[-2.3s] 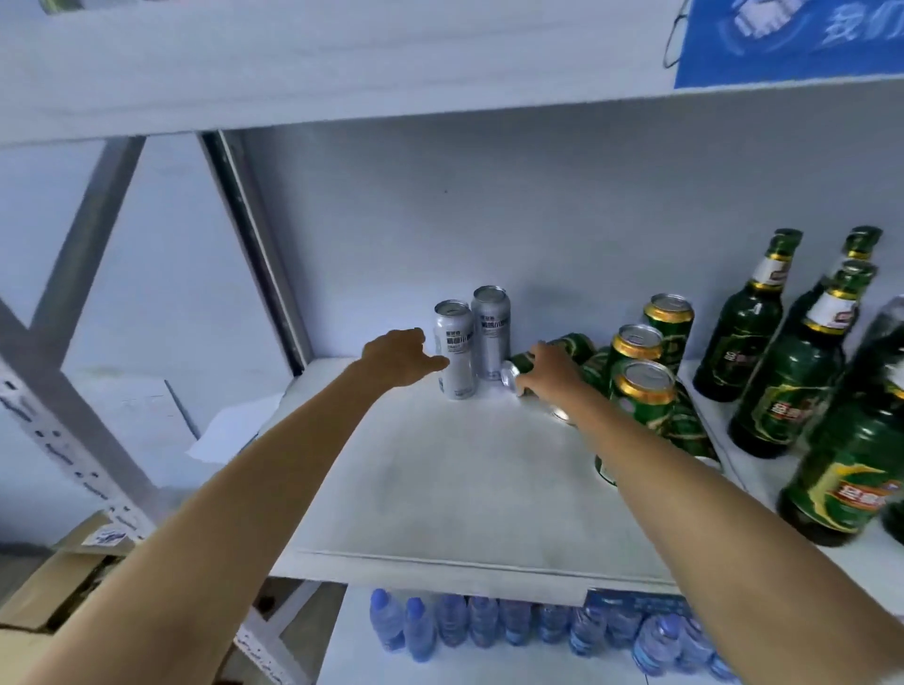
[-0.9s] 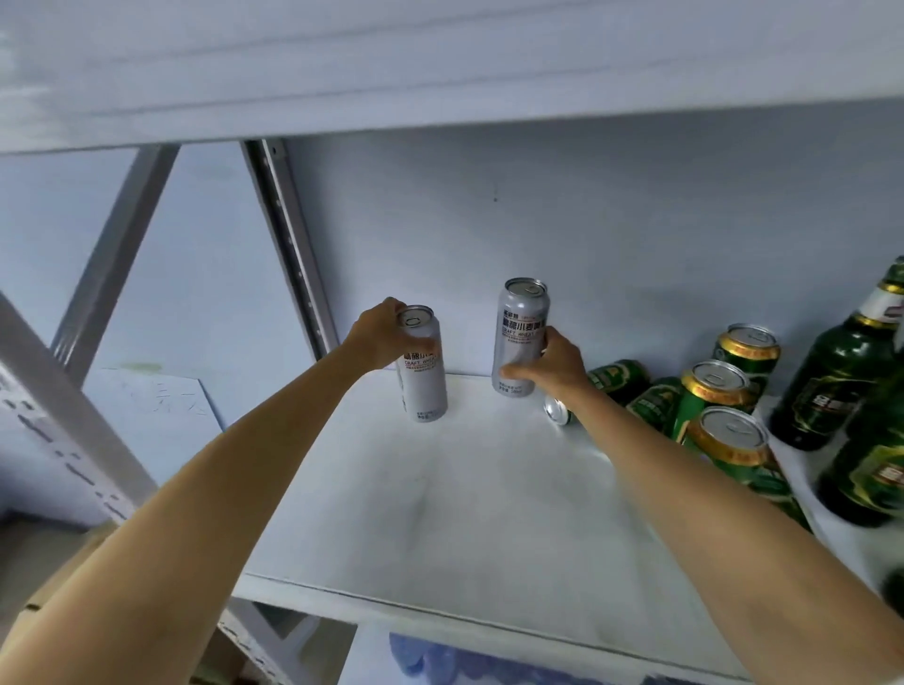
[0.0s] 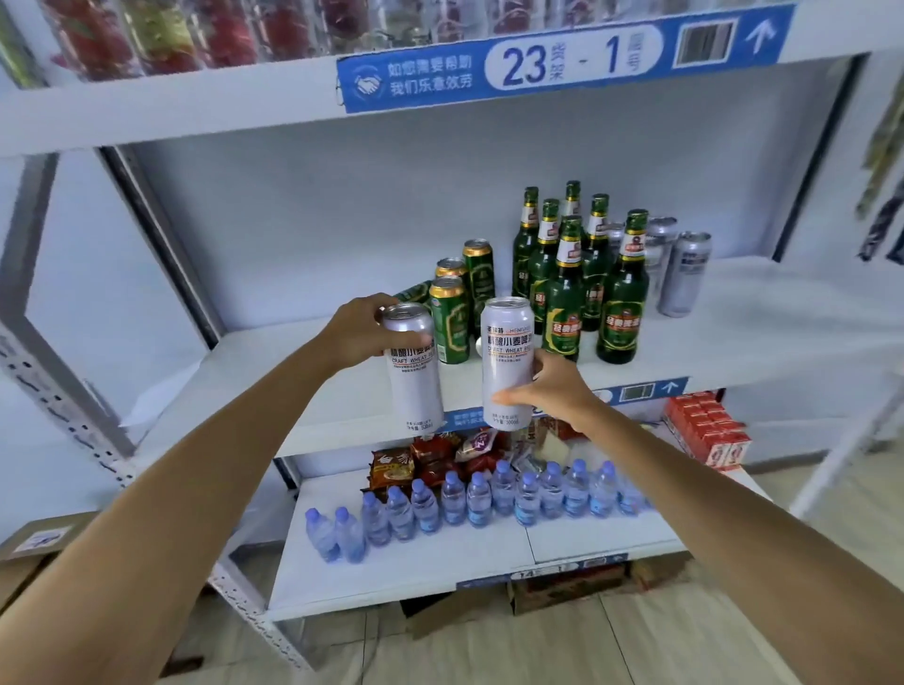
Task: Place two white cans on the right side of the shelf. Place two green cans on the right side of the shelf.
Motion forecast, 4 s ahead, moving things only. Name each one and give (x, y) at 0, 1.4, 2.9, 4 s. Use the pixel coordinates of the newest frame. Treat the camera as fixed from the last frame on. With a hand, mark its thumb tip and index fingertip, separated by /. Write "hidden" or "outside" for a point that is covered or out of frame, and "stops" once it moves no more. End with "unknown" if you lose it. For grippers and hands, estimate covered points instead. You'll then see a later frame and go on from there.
white beer can: (412, 369) (679, 308) stops
white beer can: (507, 363) (726, 300) stops
left hand: (428, 341)/(413, 317) (702, 295)/(678, 269) (464, 381)/(446, 371) (451, 295)/(433, 285)
right hand: (494, 400)/(509, 365) (724, 330)/(727, 312) (547, 366)/(564, 351) (463, 323)/(468, 299)

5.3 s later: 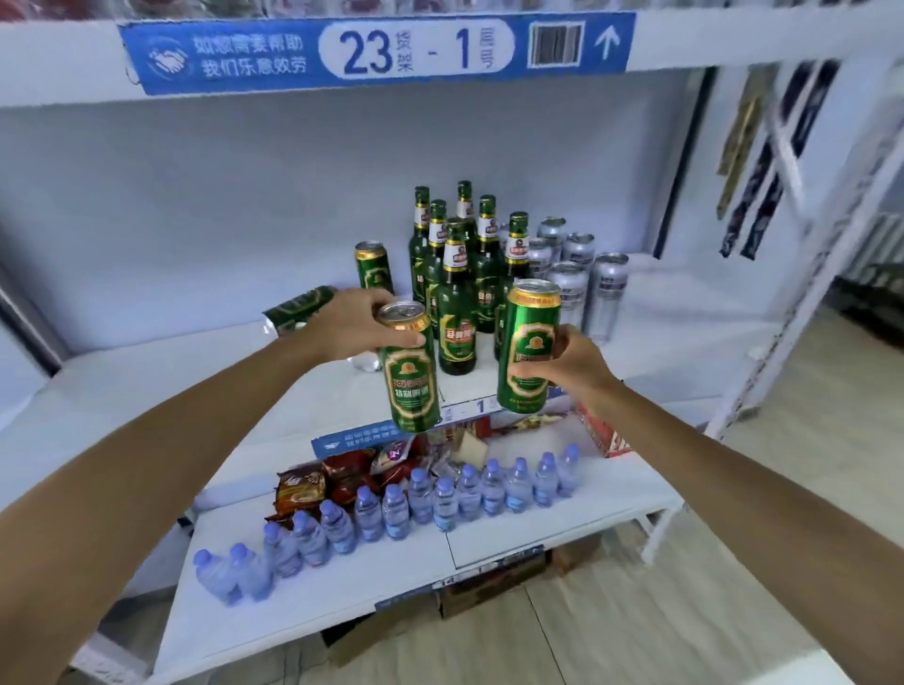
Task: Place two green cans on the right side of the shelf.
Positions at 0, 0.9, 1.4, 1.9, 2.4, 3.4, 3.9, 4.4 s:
green beer can: (410, 367) (698, 248) (611, 236) (592, 246) (590, 246) (590, 231) stops
green beer can: (528, 346) (760, 257) (663, 232) (621, 242) (615, 250) (626, 234) stops
left hand: (424, 339)/(410, 319) (720, 222)/(696, 211) (626, 220)/(607, 206) (607, 230)/(587, 219) (606, 231)/(582, 219) (629, 270)/(607, 264) (392, 319)/(376, 316) (289, 327)/(279, 322)
right hand: (511, 373)/(533, 345) (754, 272)/(758, 253) (656, 245)/(663, 228) (620, 256)/(623, 238) (619, 267)/(611, 254) (668, 267)/(660, 261) (468, 318)/(475, 311) (361, 330)/(389, 339)

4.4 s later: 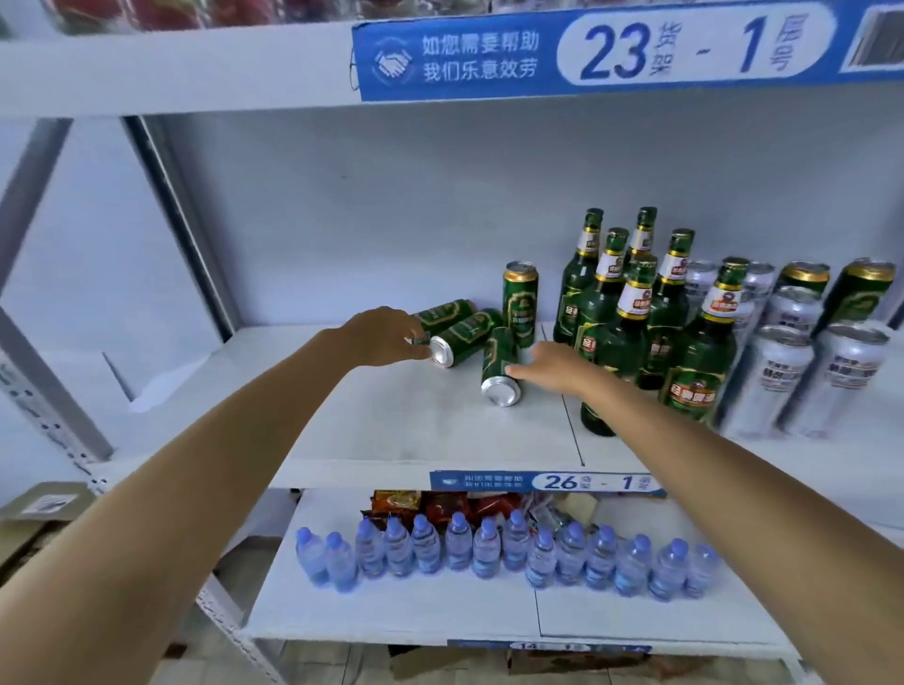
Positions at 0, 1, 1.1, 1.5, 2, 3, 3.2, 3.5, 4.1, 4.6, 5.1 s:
green beer can: (465, 338) (465, 345) (461, 352) (445, 373) (420, 393) (437, 416) (427, 413) (422, 412) (505, 397) (881, 402) outside
green beer can: (500, 366) (521, 377) (524, 377) (519, 386) (520, 402) (512, 433) (512, 431) (512, 427) (627, 411) outside outside
left hand: (430, 351)/(420, 342) (491, 322)/(470, 323) (486, 329)/(462, 329) (472, 345)/(449, 344) (439, 368)/(411, 365) (457, 396)/(414, 364) (446, 391)/(403, 360) (442, 393)/(398, 359) (529, 374)/(500, 330) outside/(868, 323) outside
right hand: (504, 367)/(530, 382) (496, 374)/(525, 383) (499, 376)/(525, 385) (499, 385)/(519, 391) (495, 417)/(513, 422) (499, 441)/(524, 441) (499, 437)/(524, 438) (497, 435)/(521, 438) (623, 470)/(637, 426) outside outside

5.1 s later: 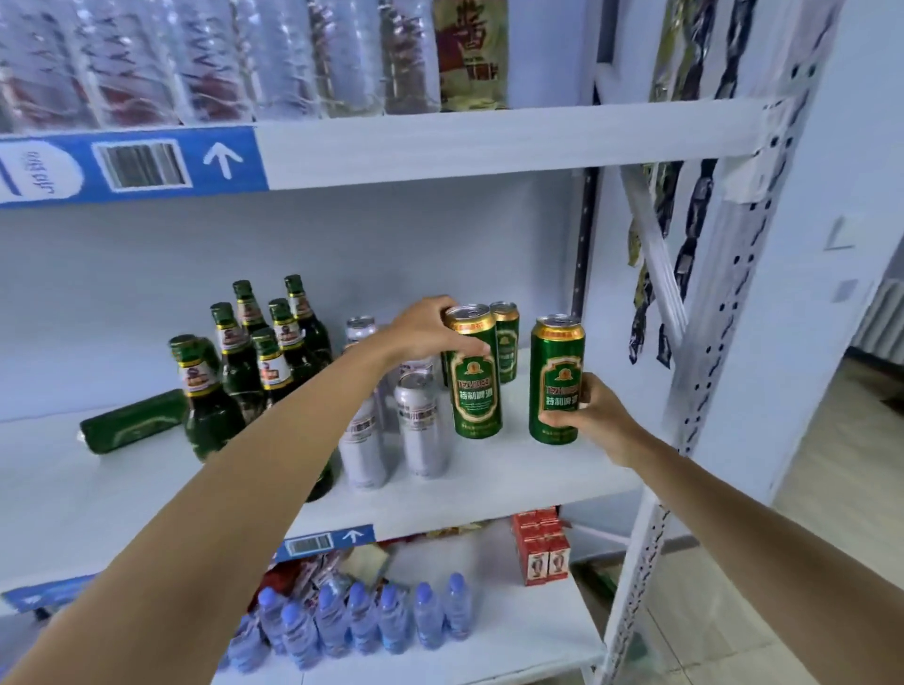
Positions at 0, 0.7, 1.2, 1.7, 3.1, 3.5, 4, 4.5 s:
green beer can: (555, 380) (512, 370) (518, 373) (520, 351) stops
green beer can: (134, 421) (134, 421) (134, 421) (134, 421) (139, 449) (153, 442) (58, 408) outside
green beer can: (195, 372) (195, 372) (195, 372) (195, 372) (195, 372) (195, 372) (197, 377) (143, 401)
left hand: (488, 348)/(472, 321) (474, 360)/(468, 337) (477, 368)/(468, 337) (430, 343)/(425, 337) (140, 454)/(134, 433) (174, 449)/(167, 420) (49, 391)/(56, 372) outside
right hand: (541, 423)/(557, 386) (502, 394)/(518, 366) (503, 400)/(526, 366) (495, 364)/(505, 355) (160, 401)/(186, 408) (207, 380)/(227, 380) (182, 401)/(221, 379) (120, 431)/(169, 404)

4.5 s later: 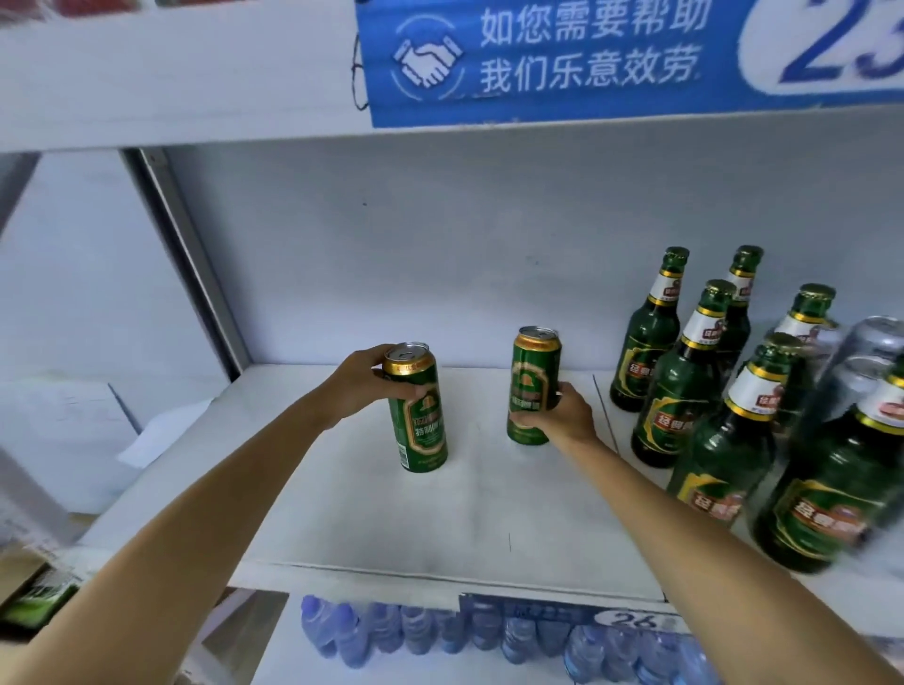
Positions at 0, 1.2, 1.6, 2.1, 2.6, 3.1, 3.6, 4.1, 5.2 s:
green beer can: (415, 408) outside outside outside outside stops
green beer can: (533, 386) outside outside outside outside outside outside outside outside
left hand: (422, 394)/(422, 358) outside outside outside outside outside outside outside outside
right hand: (511, 417)/(543, 390) outside outside outside outside outside outside outside outside

